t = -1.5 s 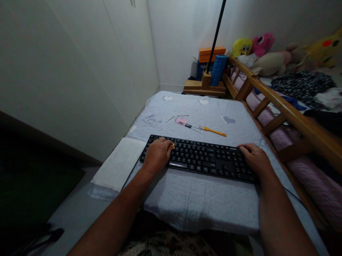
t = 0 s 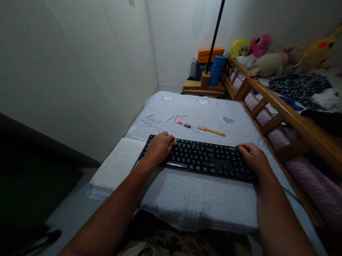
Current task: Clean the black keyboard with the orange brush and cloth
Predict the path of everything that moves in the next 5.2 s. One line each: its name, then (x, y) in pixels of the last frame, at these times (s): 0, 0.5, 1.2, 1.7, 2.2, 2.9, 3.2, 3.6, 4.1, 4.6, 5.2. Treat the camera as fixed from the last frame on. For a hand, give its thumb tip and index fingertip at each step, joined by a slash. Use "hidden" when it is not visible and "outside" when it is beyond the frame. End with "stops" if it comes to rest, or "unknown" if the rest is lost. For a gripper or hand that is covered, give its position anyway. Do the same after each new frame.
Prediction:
small orange cloth: (175, 142) (172, 153) (167, 164) (172, 142) (169, 149) (166, 163) (167, 158) (176, 143) (176, 153) (175, 159) (174, 166)
left hand: (174, 142)/(174, 143) (172, 152)/(172, 155) (166, 164)/(166, 167) (172, 142)/(171, 142) (169, 149)/(168, 151) (164, 162)/(165, 164) (167, 158)/(167, 160) (176, 143)/(175, 144) (176, 153)/(175, 154) (174, 159)/(174, 162) (173, 166)/(173, 168)

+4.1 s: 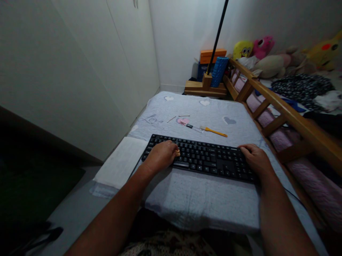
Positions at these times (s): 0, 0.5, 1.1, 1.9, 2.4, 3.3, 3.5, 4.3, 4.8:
small orange cloth: (178, 152) (177, 159) (176, 166) (183, 146) (183, 154) (180, 166) (182, 151) (187, 150) (186, 161)
left hand: (178, 152)/(177, 154) (177, 159)/(176, 161) (176, 165)/(175, 167) (184, 145)/(181, 146) (183, 155)/(181, 157) (179, 166)/(178, 169) (182, 152)/(181, 153) (188, 151)/(186, 152) (187, 161)/(185, 163)

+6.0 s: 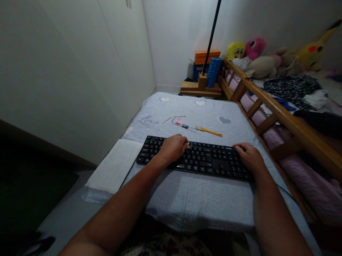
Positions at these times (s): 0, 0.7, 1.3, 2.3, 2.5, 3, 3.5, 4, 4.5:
small orange cloth: (187, 145) (187, 158) (185, 165) (184, 153) (185, 158) (184, 167) (187, 143) (189, 153) (189, 166)
left hand: (188, 146)/(186, 146) (188, 158)/(186, 160) (184, 164)/(184, 167) (185, 153)/(183, 154) (186, 158)/(184, 160) (183, 166)/(183, 169) (187, 143)/(185, 144) (190, 153)/(188, 155) (189, 165)/(188, 169)

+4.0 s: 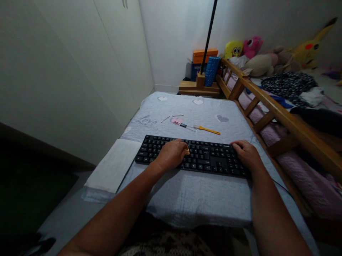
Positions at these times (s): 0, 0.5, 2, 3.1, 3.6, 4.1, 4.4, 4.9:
small orange cloth: (187, 151) (187, 164) (195, 161) (189, 171) (192, 171) (198, 142) (191, 143) (190, 150)
left hand: (187, 151)/(186, 153) (187, 163)/(186, 167) (194, 160)/(192, 163) (194, 165)/(190, 163) (197, 167)/(200, 162) (161, 136)/(162, 136) (155, 136)/(155, 136) (149, 136)/(150, 134)
right hand: (233, 144)/(230, 146) (233, 144)/(230, 146) (233, 144)/(230, 146) (203, 165)/(195, 155) (196, 167)/(191, 162) (198, 142)/(195, 143) (193, 144)/(191, 146) (193, 150)/(189, 153)

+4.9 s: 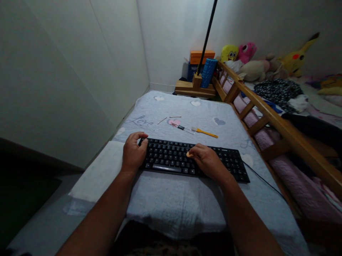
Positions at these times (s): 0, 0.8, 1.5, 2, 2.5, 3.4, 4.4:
small orange cloth: (189, 154) (192, 160) (194, 155) (194, 170) (202, 146) (200, 168) (200, 173)
right hand: (192, 154)/(188, 158) (193, 160)/(192, 164) (196, 156)/(193, 159) (198, 170)/(193, 174) (203, 147)/(200, 148) (204, 167)/(199, 171) (204, 173)/(198, 176)

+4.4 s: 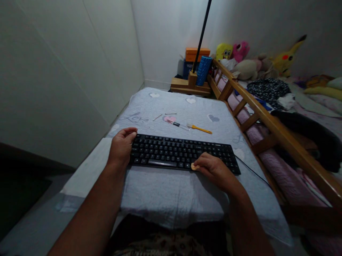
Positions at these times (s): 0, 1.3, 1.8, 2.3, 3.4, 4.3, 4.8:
small orange cloth: (194, 166) (199, 158) (201, 170) (203, 141) (205, 159) (211, 160) (208, 145)
right hand: (198, 166)/(193, 169) (202, 159)/(197, 160) (203, 170)/(199, 173) (204, 141)/(202, 142) (207, 159)/(204, 162) (213, 160)/(209, 162) (208, 145)/(207, 147)

